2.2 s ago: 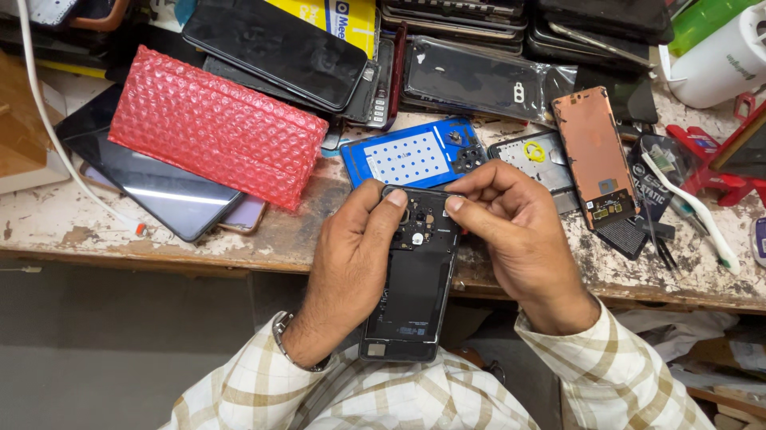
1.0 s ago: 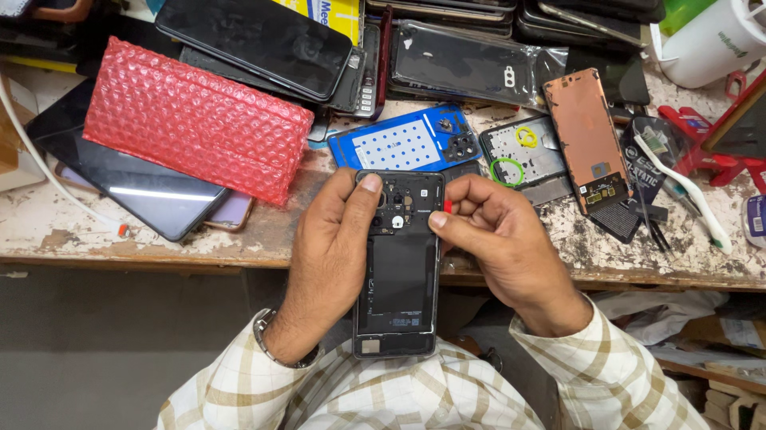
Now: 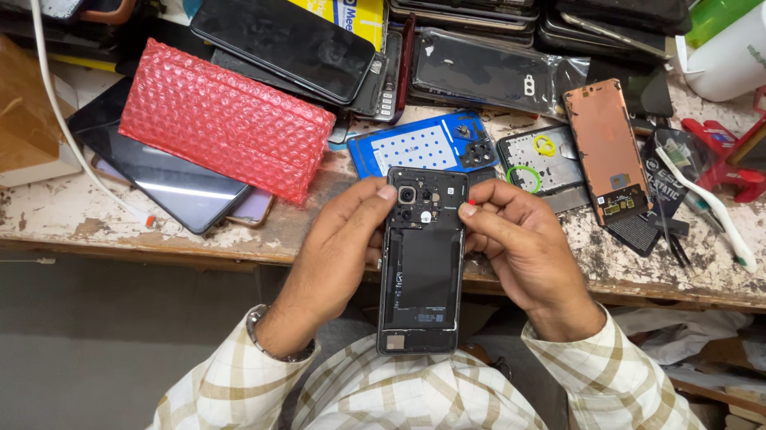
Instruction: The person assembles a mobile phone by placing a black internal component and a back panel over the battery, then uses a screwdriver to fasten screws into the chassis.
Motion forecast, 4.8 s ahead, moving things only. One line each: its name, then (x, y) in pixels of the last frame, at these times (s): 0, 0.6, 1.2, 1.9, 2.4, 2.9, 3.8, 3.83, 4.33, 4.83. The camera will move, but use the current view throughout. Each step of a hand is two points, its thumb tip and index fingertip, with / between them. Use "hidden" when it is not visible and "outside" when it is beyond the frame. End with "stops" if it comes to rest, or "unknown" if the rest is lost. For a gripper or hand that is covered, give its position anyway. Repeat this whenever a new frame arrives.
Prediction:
black phone chassis with open back: (423, 262) (424, 264) (440, 241) (402, 197) (382, 228) (368, 227) (354, 220) (349, 218) (324, 224) (364, 231)
white and green toothbrush: (711, 204) (711, 204) (711, 204) (711, 204) (711, 204) (711, 204) (711, 204) (711, 204) (711, 204) outside
left hand: (384, 193)/(402, 208) (398, 211)/(419, 195) (436, 231)/(430, 185) (399, 184)/(383, 133) (371, 218)/(356, 164) (356, 224)/(343, 167) (346, 219)/(335, 160) (345, 219)/(334, 162) (324, 194)/(296, 146) unknown
right hand: (472, 208)/(465, 202) (471, 207)/(463, 202) (491, 193)/(490, 188) (656, 252)/(665, 238) (649, 233)/(663, 212) (638, 185)/(649, 164) (748, 189)/(757, 166) (755, 183)/(765, 160) outside outside

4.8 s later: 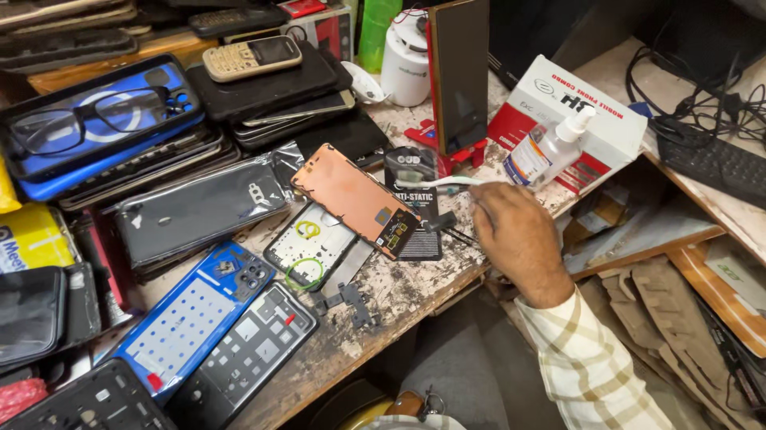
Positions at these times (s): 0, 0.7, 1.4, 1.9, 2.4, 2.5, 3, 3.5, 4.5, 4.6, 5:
silver precision screwdriver: hidden (478, 192) (490, 203) (217, 392) outside outside (134, 417) outside outside outside outside
white and green toothbrush: (458, 182) (419, 210) (224, 425) (224, 425) (224, 425) (224, 425) (224, 425) hidden hidden hidden hidden
right hand: (476, 210)/(474, 195) (488, 191)/(491, 189) (481, 199)/(489, 193) (255, 384)/(252, 365) (165, 427)/(146, 418) (169, 427)/(146, 419) (170, 417)/(156, 370) outside/(100, 405) outside outside (37, 376)/outside

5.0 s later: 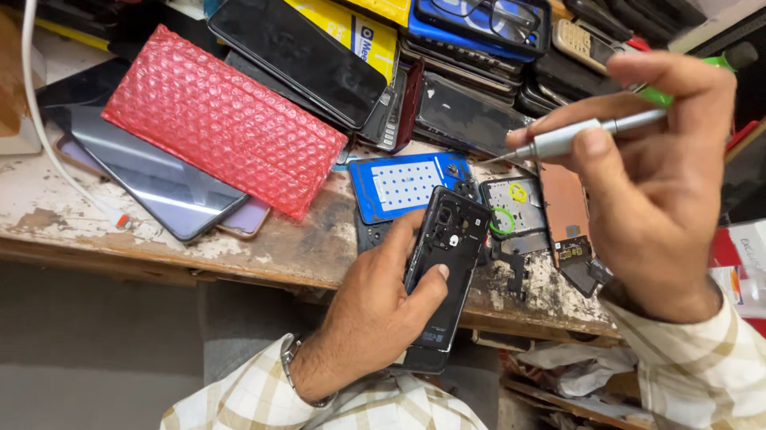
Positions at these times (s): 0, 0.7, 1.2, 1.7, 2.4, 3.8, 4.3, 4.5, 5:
black phone chassis with open back: (444, 281) (426, 279) (424, 280) (423, 278) (445, 277) (426, 264) (453, 274) (464, 276) (475, 276)
silver precision screwdriver: (572, 139) (470, 185) (467, 188) (467, 185) (599, 149) (483, 179) (520, 182) (534, 182) (537, 185)
left hand: (441, 271)/(438, 218) (422, 272)/(416, 216) (422, 275)/(416, 216) (422, 271)/(419, 216) (446, 266)/(442, 218) (430, 254)/(422, 200) (453, 263)/(449, 207) (467, 262)/(464, 206) (476, 266)/(471, 209)
right hand: (585, 138)/(616, 81) (433, 217)/(431, 204) (431, 220)/(431, 209) (426, 214)/(423, 200) (650, 113)/(594, 130) (493, 187)/(506, 170) (513, 210)/(519, 169) (523, 207)/(526, 154) (529, 204)/(539, 173)

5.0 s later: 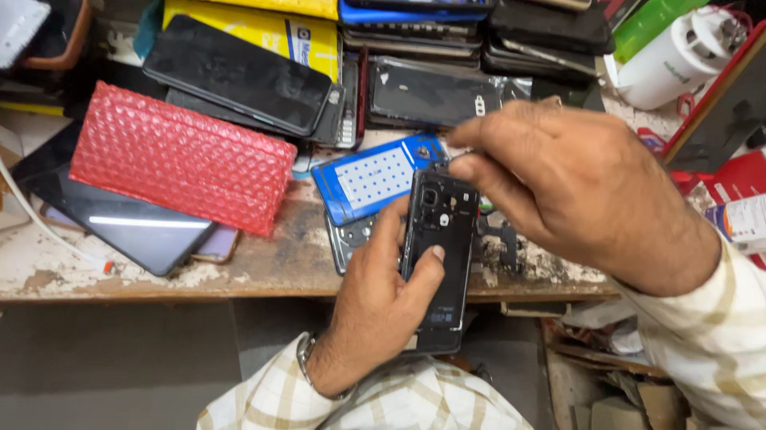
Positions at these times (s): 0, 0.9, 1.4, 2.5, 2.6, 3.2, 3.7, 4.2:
black phone chassis with open back: (437, 262) (424, 254) (424, 256) (421, 258) (429, 262) (429, 260) (427, 263) (425, 265)
silver precision screwdriver: (457, 160) (465, 177) (463, 179) (455, 182) (465, 170) (479, 181) (493, 191) (478, 216)
right hand: (456, 181)/(454, 148) (485, 184)/(486, 176) (481, 185)/(484, 177) (481, 197)/(462, 171) (476, 184)/(470, 153) (473, 188)/(462, 147) (483, 203)/(490, 174) (469, 233)/(470, 202)

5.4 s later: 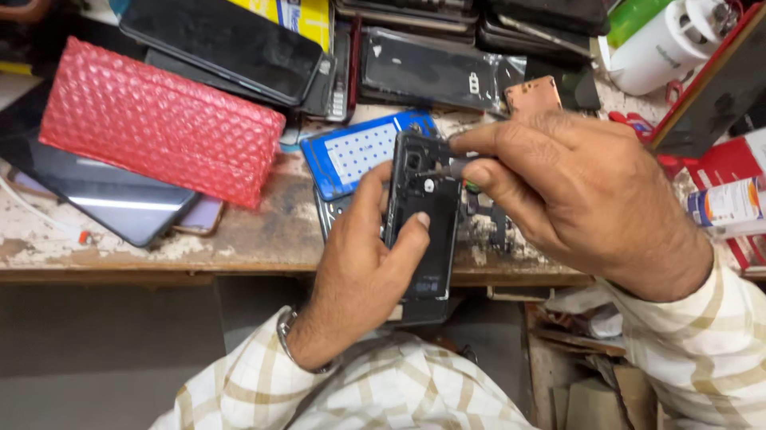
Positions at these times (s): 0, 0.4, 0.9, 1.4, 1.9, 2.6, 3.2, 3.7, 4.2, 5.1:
black phone chassis with open back: (421, 229) (411, 221) (409, 217) (410, 220) (408, 221) (406, 223) (399, 211) (396, 191) (394, 189) (385, 185)
silver precision screwdriver: (461, 170) (451, 168) (451, 161) (449, 166) (432, 181) (428, 185) (427, 169) (419, 155) (410, 140) (415, 135)
left hand: (422, 216)/(409, 162) (410, 214)/(397, 163) (408, 209)/(391, 157) (407, 215)/(393, 162) (407, 211)/(395, 157) (405, 213)/(392, 157) (401, 200)/(384, 147) (396, 182)/(373, 125) (395, 181)/(366, 123) (381, 181)/(354, 122)
right hand: (469, 176)/(459, 137) (463, 177)/(463, 145) (457, 179)/(469, 148) (449, 171)/(457, 151) (435, 190)/(437, 168) (438, 201)/(430, 182) (437, 194)/(443, 148) (420, 155)/(459, 126) (399, 160)/(438, 124) (426, 146)/(437, 124)

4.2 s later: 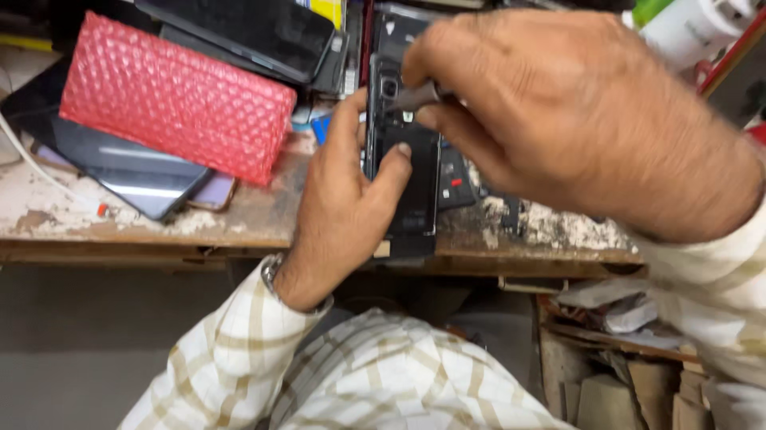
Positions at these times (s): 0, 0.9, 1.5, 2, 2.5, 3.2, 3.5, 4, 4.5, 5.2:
black phone chassis with open back: (403, 158) (394, 154) (371, 163) (363, 157) (380, 158) (386, 165) (386, 166) (374, 157) (349, 133) (351, 137)
silver precision screwdriver: (419, 96) (425, 89) (511, 183) (505, 179) (495, 178) (495, 179) (493, 181) (495, 181) (474, 206) (467, 204)
left hand: (404, 149)/(376, 89) (391, 149)/(363, 88) (382, 187)/(381, 152) (385, 180)/(390, 152) (403, 172)/(413, 152) (408, 174)/(412, 163) (406, 176)/(410, 163) (393, 172)/(396, 132) (372, 174)/(366, 106) (375, 175)/(368, 102)
right hand: (408, 117)/(449, 78) (435, 102)/(447, 76) (502, 183)/(512, 173) (495, 179)/(505, 169) (493, 181)/(504, 164) (492, 184)/(505, 169) (485, 188)/(499, 174) (490, 191)/(508, 179) (482, 221)/(488, 205) (475, 220)/(473, 188)

